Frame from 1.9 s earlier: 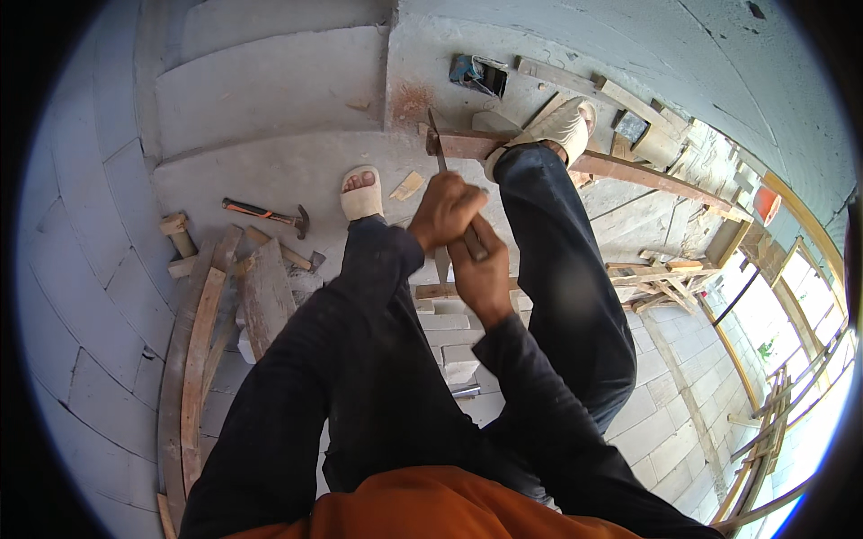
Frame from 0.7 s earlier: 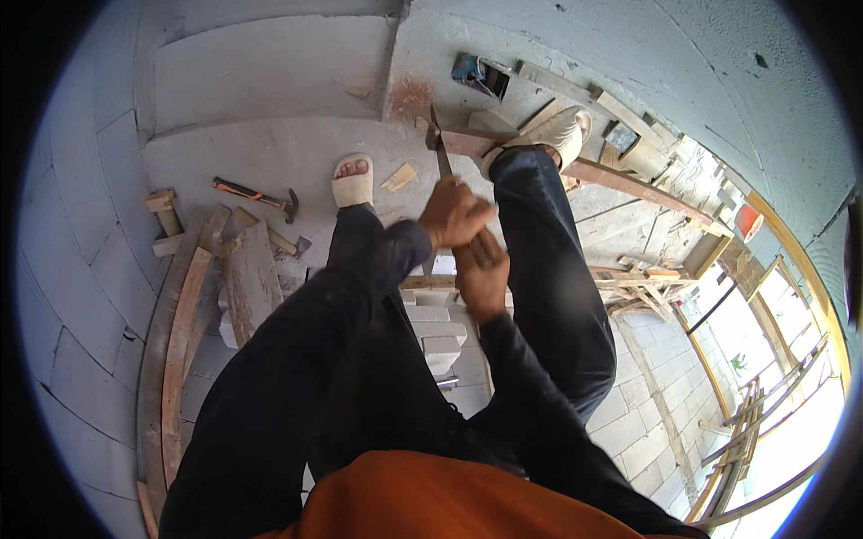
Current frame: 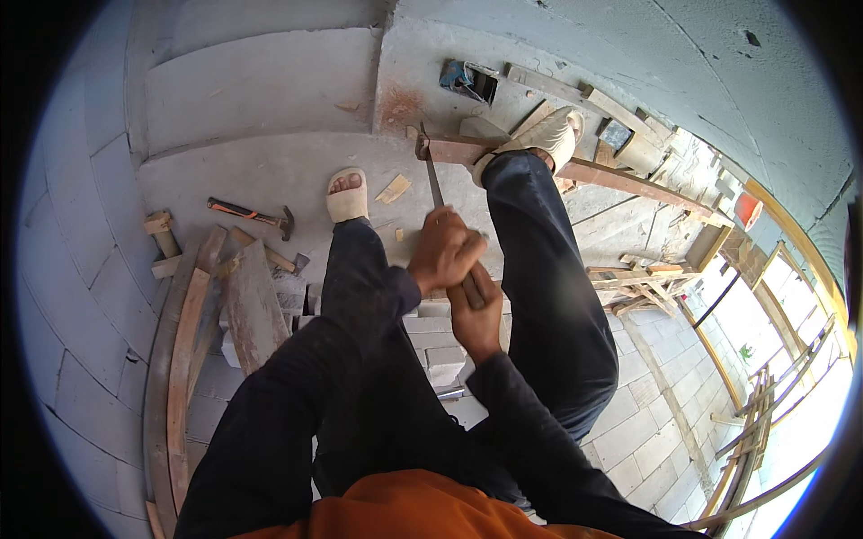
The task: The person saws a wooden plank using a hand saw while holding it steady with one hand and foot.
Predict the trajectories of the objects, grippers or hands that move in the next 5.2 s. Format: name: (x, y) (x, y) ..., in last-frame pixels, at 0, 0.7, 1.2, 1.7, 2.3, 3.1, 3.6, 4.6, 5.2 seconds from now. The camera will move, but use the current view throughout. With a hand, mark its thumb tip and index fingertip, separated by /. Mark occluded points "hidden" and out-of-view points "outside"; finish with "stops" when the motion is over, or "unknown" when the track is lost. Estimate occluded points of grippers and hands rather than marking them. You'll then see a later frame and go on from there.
hand saw with wooden handle: (441, 206) (415, 140) (417, 139) (418, 138) (434, 207) (411, 129) (425, 143) (417, 144) (437, 185)
left hand: (477, 236)/(466, 243) (452, 179)/(443, 181) (457, 178)/(446, 183) (453, 184)/(444, 190) (466, 242)/(455, 247) (456, 182)/(444, 188) (462, 184)/(450, 192) (466, 157)/(457, 162) (485, 201)/(479, 200)
right hand: (446, 277)/(451, 253) (423, 206)/(425, 189) (426, 205)/(429, 189) (425, 212)/(428, 193) (439, 277)/(443, 254) (425, 205)/(428, 188) (431, 221)/(437, 203) (440, 193)/(437, 176) (463, 244)/(463, 214)

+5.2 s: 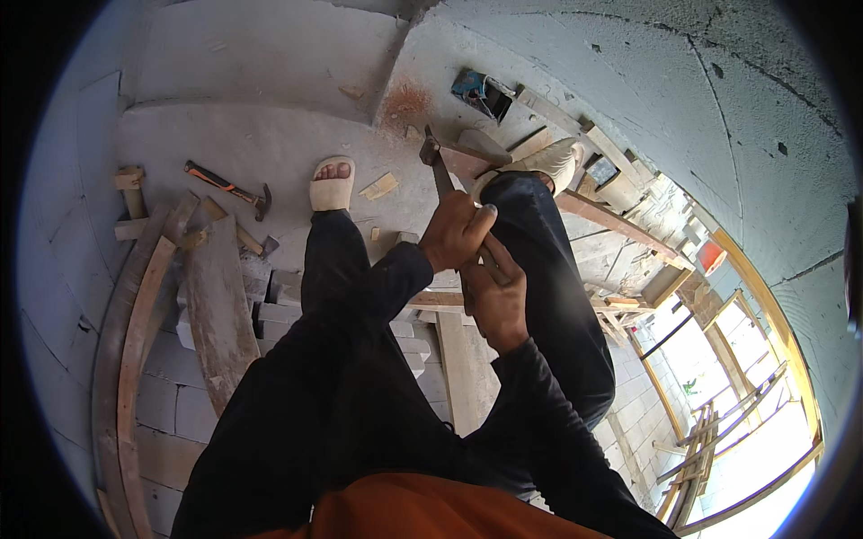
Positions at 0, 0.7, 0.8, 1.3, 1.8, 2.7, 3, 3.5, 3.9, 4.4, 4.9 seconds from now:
hand saw with wooden handle: (449, 194) (448, 194) (443, 141) (423, 136) (425, 137) (439, 163) (440, 202) (434, 185) (442, 143) (436, 143) (432, 142)
left hand: (493, 219)/(487, 216) (487, 223)/(473, 231) (467, 168)/(454, 175) (463, 173)/(455, 175) (457, 163)/(446, 173) (449, 186)/(441, 190) (446, 222)/(443, 219) (453, 208)/(438, 212) (479, 156)/(464, 167) (473, 165)/(460, 172) (474, 167)/(465, 169)
right hand: (468, 259)/(470, 228) (460, 264)/(467, 235) (445, 210)/(446, 191) (442, 213)/(446, 190) (433, 212)/(440, 184) (432, 228)/(445, 198) (429, 274)/(444, 237) (430, 250)/(439, 221) (449, 194)/(448, 176) (446, 206)/(452, 185) (448, 204)/(449, 184)

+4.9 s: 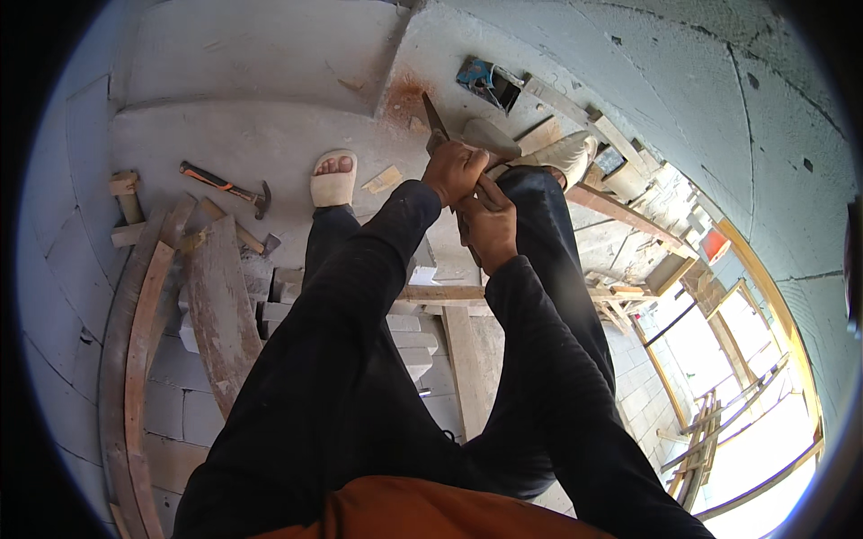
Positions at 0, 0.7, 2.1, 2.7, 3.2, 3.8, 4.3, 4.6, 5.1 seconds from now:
hand saw with wooden handle: (445, 140) (462, 236) (439, 176) (456, 234) (458, 231) (461, 217) (465, 219) (460, 190) (448, 188)
left hand: (487, 166)/(478, 168) (513, 269)/(490, 289) (478, 200)/(462, 212) (491, 278)/(475, 284) (498, 272)/(482, 277) (510, 235)/(486, 257) (514, 243)/(495, 259) (496, 220)/(486, 221) (487, 216)/(469, 227)
right hand: (462, 204)/(462, 184) (483, 320)/(487, 283) (449, 246)/(451, 227) (465, 321)/(473, 288) (471, 318)/(478, 284) (485, 297)/(489, 263) (482, 292)/(489, 259) (474, 258)/(477, 232) (456, 261)/(460, 234)

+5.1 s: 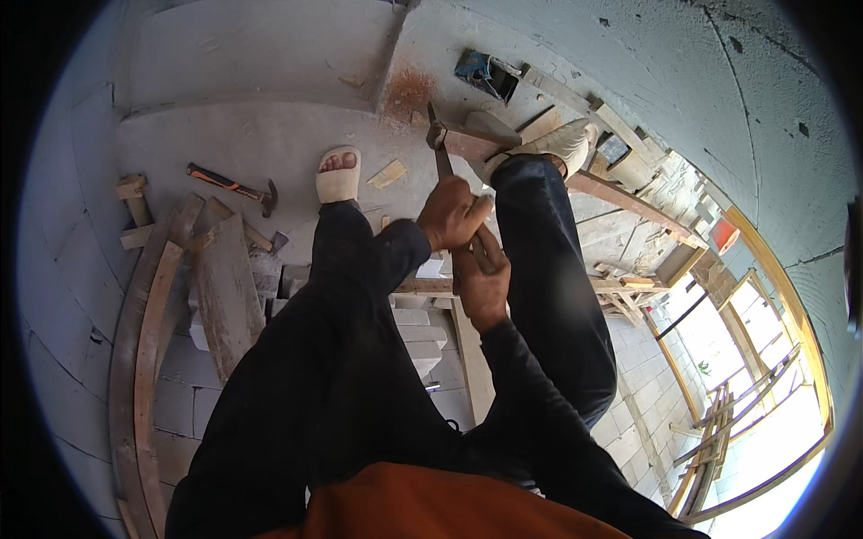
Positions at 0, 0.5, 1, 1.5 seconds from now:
hand saw with wooden handle: (446, 175) (410, 206) (446, 186) (443, 227)
left hand: (487, 201)/(469, 213) (453, 225)/(442, 237) (355, 325)/(349, 291) (357, 373)/(340, 329)
right hand: (457, 248)/(461, 221) (434, 269)/(440, 245) (446, 229)/(454, 195) (428, 244)/(447, 216)

